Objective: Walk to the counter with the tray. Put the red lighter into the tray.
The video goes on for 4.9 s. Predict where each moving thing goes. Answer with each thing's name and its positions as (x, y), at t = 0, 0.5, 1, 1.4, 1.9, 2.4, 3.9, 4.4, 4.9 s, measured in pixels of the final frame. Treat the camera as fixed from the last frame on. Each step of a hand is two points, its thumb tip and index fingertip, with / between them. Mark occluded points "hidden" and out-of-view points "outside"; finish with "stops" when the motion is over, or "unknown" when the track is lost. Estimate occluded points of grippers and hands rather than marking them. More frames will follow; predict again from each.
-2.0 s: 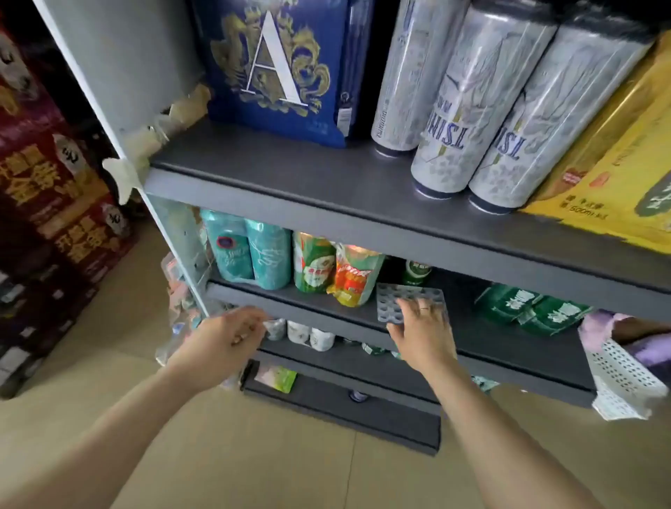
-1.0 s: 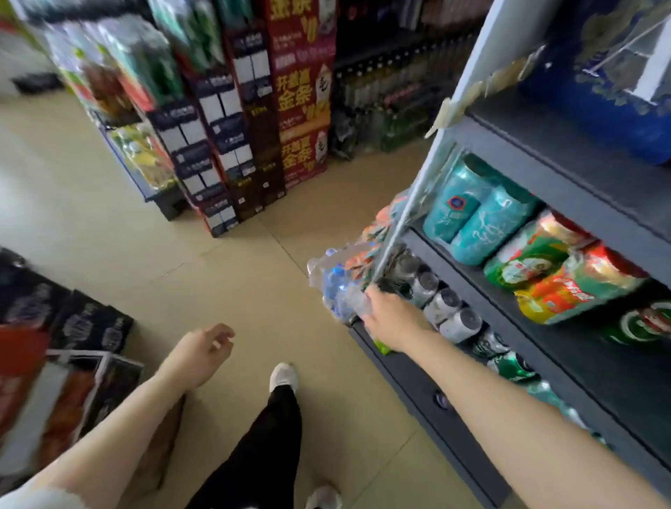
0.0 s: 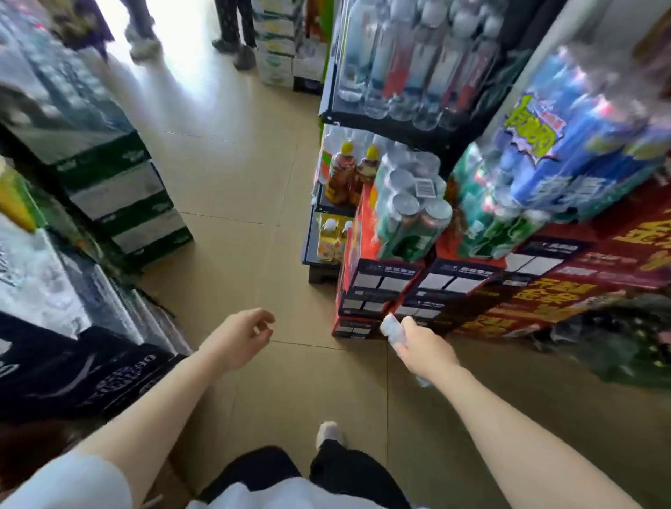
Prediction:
transparent plastic tray: (401, 338) (262, 148) (243, 82) outside outside outside outside outside outside
left hand: (270, 328)/(274, 320) (175, 190)/(176, 192) (160, 55)/(163, 55) (131, 21)/(132, 26) outside outside outside outside outside
right hand: (400, 336)/(405, 335) (261, 150)/(266, 148) (240, 79)/(244, 79) outside outside outside outside outside outside

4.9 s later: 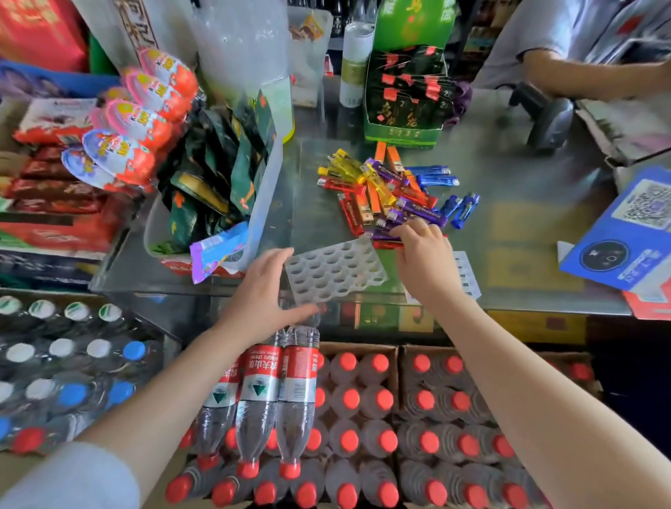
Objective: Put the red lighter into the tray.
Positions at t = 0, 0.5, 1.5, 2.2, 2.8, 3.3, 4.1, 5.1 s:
transparent plastic tray: (335, 271) (346, 280) (349, 278) (349, 269) (342, 273) (350, 268) stops
red lighter: (390, 244) (378, 225) (310, 242) (310, 242) (308, 244) (310, 237) (312, 232) (314, 227)
red lighter: (351, 215) (351, 215) (351, 215) (337, 201) (323, 242) (312, 251) (313, 248) (315, 239)
red lighter: (340, 186) (340, 186) (340, 186) (340, 186) (340, 186) (340, 186) (340, 204) (315, 254)
left hand: (319, 307)/(291, 244) (323, 310)/(305, 249) (331, 304)/(313, 254) (329, 300)/(303, 244) (331, 299)/(305, 249) (328, 302)/(309, 249) (326, 297)/(309, 240) (329, 292)/(312, 238)
right hand: (406, 244)/(395, 229) (386, 223)/(380, 211) (312, 242)/(307, 232) (348, 214)/(346, 214) (318, 255)/(319, 247) (338, 229)/(332, 220) (331, 220)/(337, 215) (357, 234)/(355, 225)

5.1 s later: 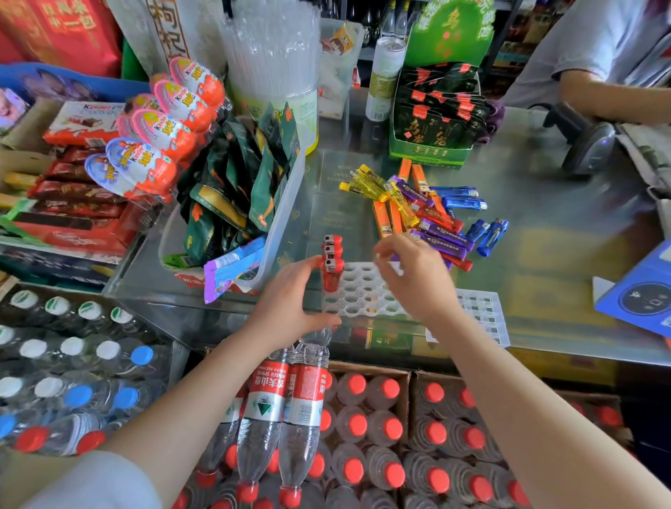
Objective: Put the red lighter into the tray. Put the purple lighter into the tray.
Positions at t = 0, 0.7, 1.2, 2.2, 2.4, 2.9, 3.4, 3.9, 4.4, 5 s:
transparent plastic tray: (367, 290) (377, 291) (371, 292) (370, 291) (371, 292) (372, 293) (385, 293) (392, 297) stops
red lighter: (332, 247) (340, 243) (330, 250) (328, 252) (329, 251) (329, 248) (348, 244) (354, 249) stops
red lighter: (332, 259) (343, 255) (333, 264) (328, 264) (328, 263) (329, 260) (349, 254) (356, 260) stops
red lighter: (331, 275) (349, 270) (339, 281) (325, 277) (326, 279) (329, 274) (352, 265) (364, 272) (361, 276) (352, 274)
red lighter: (440, 219) (425, 214) (413, 217) (333, 286) (336, 285) (330, 289) (345, 285) (353, 291) (354, 293) (353, 285)
red lighter: (457, 261) (457, 261) (457, 261) (457, 261) (457, 261) (455, 258) (453, 254) (451, 251) (426, 261) (357, 305)
left hand: (344, 317)/(329, 257) (351, 312)/(339, 256) (348, 323)/(326, 266) (344, 329)/(328, 272) (344, 330)/(329, 273) (340, 325)/(327, 265) (351, 316)/(341, 256) (363, 323)/(351, 265) (364, 329)/(349, 265) (357, 327)/(351, 267)
right hand: (376, 257)/(375, 247) (432, 222)/(432, 218) (420, 229)/(419, 217) (325, 297)/(339, 291) (326, 297)/(342, 293) (405, 269)/(406, 251) (416, 251)/(420, 220) (458, 252)/(451, 239) (426, 267)/(423, 256) (358, 314)/(356, 301)

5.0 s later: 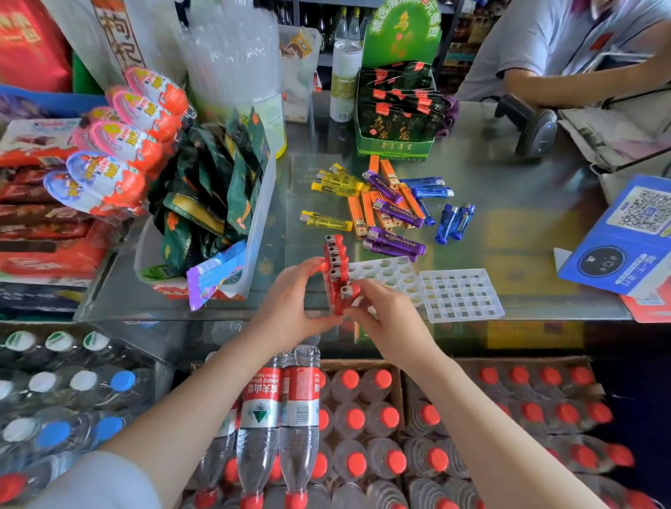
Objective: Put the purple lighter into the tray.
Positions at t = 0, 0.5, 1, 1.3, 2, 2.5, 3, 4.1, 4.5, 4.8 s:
purple lighter: (396, 242) (396, 242) (390, 235) (387, 226) (351, 244) (355, 246) (356, 245) (355, 240) stops
purple lighter: (390, 251) (390, 251) (390, 251) (390, 251) (390, 251) (393, 235) (388, 220) (356, 258) stops
purple lighter: hidden hidden hidden hidden (402, 237) (402, 237) (402, 237) (391, 248) (381, 240) (398, 224)
left hand: (346, 320)/(334, 263) (345, 310)/(332, 260) (346, 314)/(327, 261) (343, 316)/(330, 262) (345, 319)/(333, 255) (340, 317)/(322, 255) (343, 313)/(328, 257) stops
right hand: (345, 307)/(342, 294) (366, 281)/(363, 270) (393, 238)/(391, 227) (373, 239)/(377, 236) (341, 262)/(349, 253) (406, 236)/(399, 225) (387, 232)/(390, 222) (395, 251)/(389, 242) (382, 241)/(381, 239) (388, 237)/(391, 229)

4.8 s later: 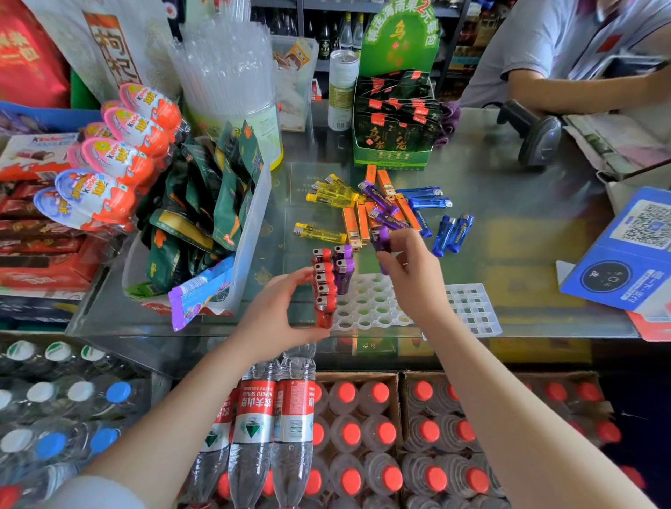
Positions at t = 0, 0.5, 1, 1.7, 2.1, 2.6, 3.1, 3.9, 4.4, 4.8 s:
transparent plastic tray: (367, 301) (365, 307) (366, 304) (367, 296) (367, 295) (364, 295) (362, 295) (363, 295) (366, 291) (363, 280)
red lighter: (322, 256) (323, 256) (322, 255) (320, 250) (321, 250) (322, 248) (323, 249) (324, 249) (321, 245) (317, 240)
red lighter: (323, 268) (324, 267) (324, 266) (321, 262) (321, 262) (323, 260) (326, 261) (326, 260) (323, 257) (320, 254)
red lighter: (324, 279) (325, 277) (325, 278) (322, 274) (323, 273) (325, 271) (328, 272) (328, 272) (325, 269) (322, 265)
red lighter: (325, 291) (326, 289) (326, 288) (323, 285) (324, 285) (326, 282) (330, 284) (330, 284) (328, 281) (324, 277)
red lighter: (325, 310) (326, 309) (325, 307) (324, 304) (325, 303) (326, 302) (330, 303) (331, 302) (327, 300) (327, 294)
purple lighter: (343, 256) (342, 254) (344, 253) (341, 247) (341, 246) (343, 246) (345, 247) (346, 246) (341, 242) (338, 237)
purple lighter: (390, 221) (390, 221) (390, 221) (385, 220) (380, 234) (362, 282) (384, 282) (349, 286) (347, 284) (348, 273)
purple lighter: (343, 275) (343, 267) (344, 263) (342, 259) (343, 258) (344, 257) (346, 256) (344, 257) (343, 252) (341, 246)
purple lighter: (382, 245) (349, 290) (346, 287) (356, 277) (357, 274) (346, 274) (336, 276) (329, 276) (342, 265) (355, 245)
left hand: (332, 330)/(322, 268) (333, 331)/(325, 270) (337, 330)/(324, 273) (334, 322)/(317, 267) (336, 322)/(322, 267) (337, 324)/(321, 266) (336, 325)/(321, 264) (333, 324)/(321, 266) (336, 317)/(324, 266) (335, 307)/(320, 260)
right hand: (381, 251)/(384, 243) (347, 294)/(348, 285) (342, 291)/(354, 285) (404, 231)/(397, 215) (378, 241)/(378, 233) (346, 297)/(350, 287) (371, 286)/(368, 284) (341, 298)/(354, 286) (393, 247)/(376, 237) (391, 196)/(383, 195)

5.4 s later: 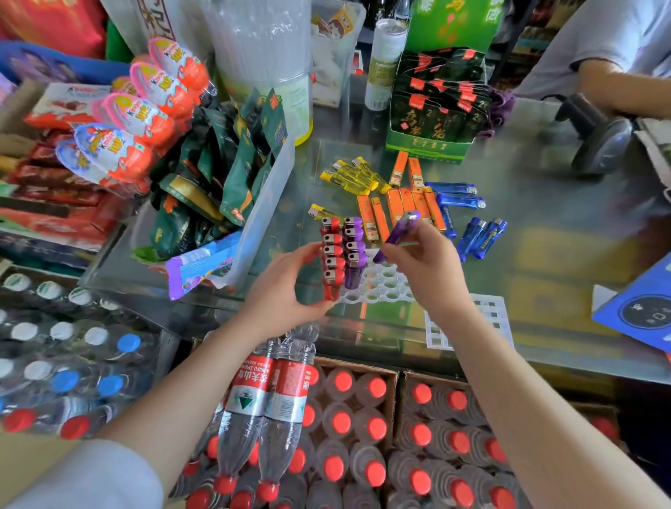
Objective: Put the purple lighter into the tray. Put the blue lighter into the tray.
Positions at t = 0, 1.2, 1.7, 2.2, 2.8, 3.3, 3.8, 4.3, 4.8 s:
transparent plastic tray: (372, 278) (372, 276) (383, 278) (396, 280) (398, 294) (393, 300) (397, 288) stops
red lighter: (331, 226) (332, 227) (343, 230) (357, 229) (360, 239) (349, 248) (353, 241) (354, 238) (352, 236)
red lighter: (332, 239) (333, 239) (341, 240) (354, 239) (358, 250) (348, 260) (352, 251) stops
red lighter: (333, 251) (334, 251) (341, 251) (352, 249) (356, 261) (347, 270) (353, 261) stops
red lighter: (334, 263) (336, 263) (340, 261) (350, 259) (356, 272) (347, 282) (353, 273) stops
red lighter: (333, 282) (335, 283) (339, 281) (348, 278) (352, 292) (346, 302) (353, 292) stops
purple lighter: (353, 225) (353, 226) (362, 228) (378, 228) (381, 238) (372, 245) (374, 238) stops
purple lighter: (354, 268) (356, 257) (363, 260) (372, 262) (378, 272) (372, 280) (376, 273) stops
purple lighter: (354, 235) (354, 236) (363, 237) (376, 237) (380, 248) (372, 256) (375, 249) stops
purple lighter: (355, 248) (355, 246) (362, 248) (373, 249) (379, 259) (371, 268) (375, 260) stops
purple lighter: (396, 237) (358, 276) (362, 284) (370, 283) (376, 293) (370, 303) (376, 295) (373, 292) (372, 290)
blue lighter: (489, 238) (489, 238) (489, 238) (484, 233) (419, 252) (388, 255) (395, 249) stops
blue lighter: (469, 238) (469, 238) (469, 238) (469, 238) (469, 238) (469, 238) (459, 226) (453, 234) (406, 250)
left hand: (340, 302)/(330, 246) (350, 310)/(340, 250) (355, 305)/(344, 251) (364, 302)/(367, 256) (371, 316)/(364, 266) (363, 328)/(356, 262) (367, 317)/(353, 254) (365, 311)/(358, 248) (357, 312)/(353, 249)
right hand: (384, 246)/(391, 245) (346, 290)/(364, 291) (446, 257)/(439, 256) (479, 243)/(485, 242) (403, 266)/(406, 257) (383, 270)/(391, 264) (460, 231)/(469, 222) (450, 240)/(452, 237) (400, 261)/(406, 260)

